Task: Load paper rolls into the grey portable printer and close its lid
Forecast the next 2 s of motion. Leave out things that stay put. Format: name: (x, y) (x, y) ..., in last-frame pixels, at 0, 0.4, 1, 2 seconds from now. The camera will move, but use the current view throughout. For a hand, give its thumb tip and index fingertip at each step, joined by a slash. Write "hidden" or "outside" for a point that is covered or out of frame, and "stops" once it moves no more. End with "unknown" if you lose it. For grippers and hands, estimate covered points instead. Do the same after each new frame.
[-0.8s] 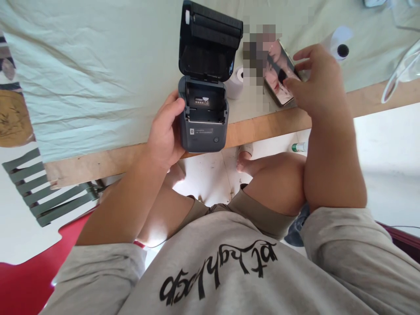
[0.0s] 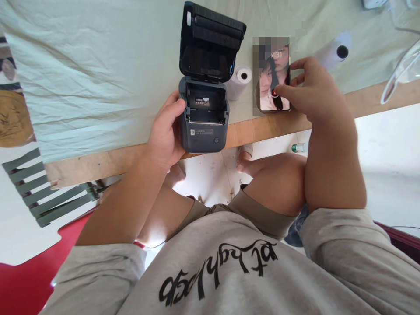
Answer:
right hand: (278, 94)/(288, 71) (281, 87)/(289, 69) (286, 68)/(279, 44) (281, 74)/(271, 55)

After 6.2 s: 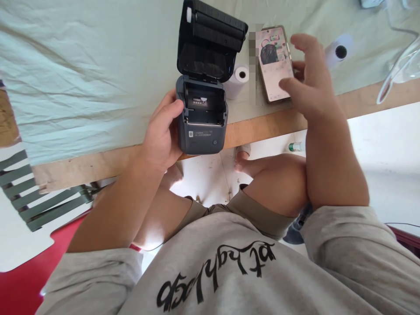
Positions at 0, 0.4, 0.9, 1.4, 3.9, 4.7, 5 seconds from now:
right hand: (283, 90)/(287, 42) (288, 86)/(291, 40) (287, 93)/(285, 43) (289, 88)/(287, 45) (287, 92)/(275, 60) (291, 90)/(276, 66) (289, 90)/(275, 64)

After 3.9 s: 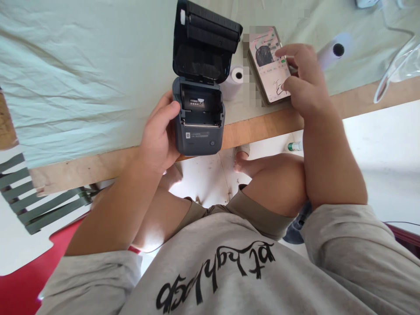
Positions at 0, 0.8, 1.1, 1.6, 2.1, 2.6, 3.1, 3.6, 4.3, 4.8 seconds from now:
right hand: (284, 92)/(272, 60) (288, 90)/(273, 67) (287, 90)/(272, 64) (288, 90)/(275, 61) (277, 87)/(280, 49) (275, 91)/(278, 53) (286, 88)/(284, 55) (290, 96)/(280, 53) (288, 82)/(275, 63) (284, 80)/(281, 56)

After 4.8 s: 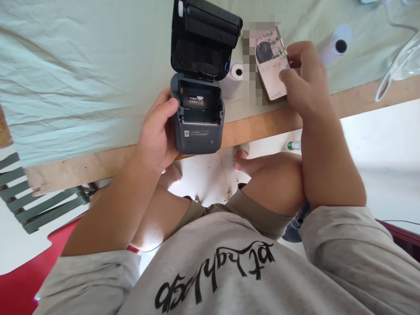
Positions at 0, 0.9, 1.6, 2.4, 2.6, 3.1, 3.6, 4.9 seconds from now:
grey portable printer: (199, 94) (198, 94) (198, 94) (199, 94) (199, 93) (198, 94) (193, 96) (198, 106)
white paper roll with wide black core: (333, 50) (333, 50) (377, 24) (263, 77) (259, 90) (233, 107) (214, 98) (201, 120)
left hand: (174, 95)/(188, 91) (175, 96)/(187, 92) (174, 95)/(187, 91) (177, 95)/(188, 89) (178, 94)/(188, 91) (175, 94)/(188, 89) (174, 98)/(185, 92) (200, 127)/(190, 93)
right hand: (284, 77)/(281, 53) (326, 52)/(338, 18) (350, 52)/outside (273, 82)/(268, 64) (262, 93)/(260, 64) (218, 126)/(221, 93) (215, 124)/(211, 76) (232, 89)/(229, 47)

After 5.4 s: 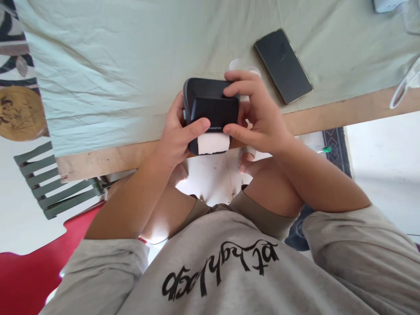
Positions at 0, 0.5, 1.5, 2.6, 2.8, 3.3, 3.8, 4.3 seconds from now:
grey portable printer: (211, 114) (214, 119) (190, 93) (213, 95) (212, 94) (214, 95) (209, 89) (209, 91)
white paper roll with wide black core: hidden hidden hidden (215, 104) (214, 107) (224, 110) (248, 86) (269, 65)
left hand: (211, 115)/(204, 97) (212, 120)/(212, 106) (153, 75)/(188, 79) (195, 96)/(205, 94) (194, 94)/(207, 97) (194, 95)/(209, 102) (179, 85)/(207, 96) (183, 88)/(207, 96)
right hand: (226, 132)/(222, 99) (222, 138)/(220, 88) (200, 99)/(199, 54) (228, 96)/(226, 100) (219, 102)/(212, 103) (234, 121)/(226, 96) unknown

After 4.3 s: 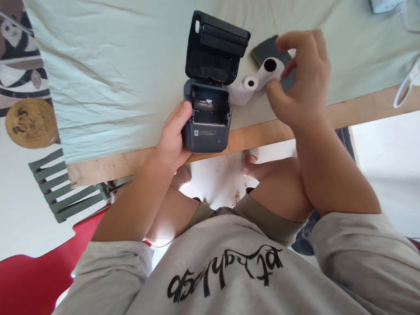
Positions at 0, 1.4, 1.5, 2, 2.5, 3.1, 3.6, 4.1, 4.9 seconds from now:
grey portable printer: (209, 98) (203, 95) (204, 96) (205, 96) (206, 97) (208, 104) (208, 101) (211, 102) (210, 117)
white paper roll with small core: (245, 89) (244, 99) (245, 105) (240, 108) (257, 93) (213, 100) (210, 112) (212, 122) hidden
left hand: (183, 97)/(207, 103) (173, 92)/(203, 100) (174, 92)/(203, 101) (172, 90)/(205, 100) (176, 91)/(208, 103) (192, 101)/(203, 108) (190, 102)/(202, 107) (213, 129)/(192, 83) (207, 120)/(198, 96)
right hand: (271, 89)/(266, 53) (245, 100)/(246, 94) (246, 99)/(244, 97) (240, 99)/(242, 97) (247, 110)/(240, 81) (226, 110)/(218, 96) (224, 112)/(222, 120) (240, 100)/(240, 88) (216, 131)/(213, 87)

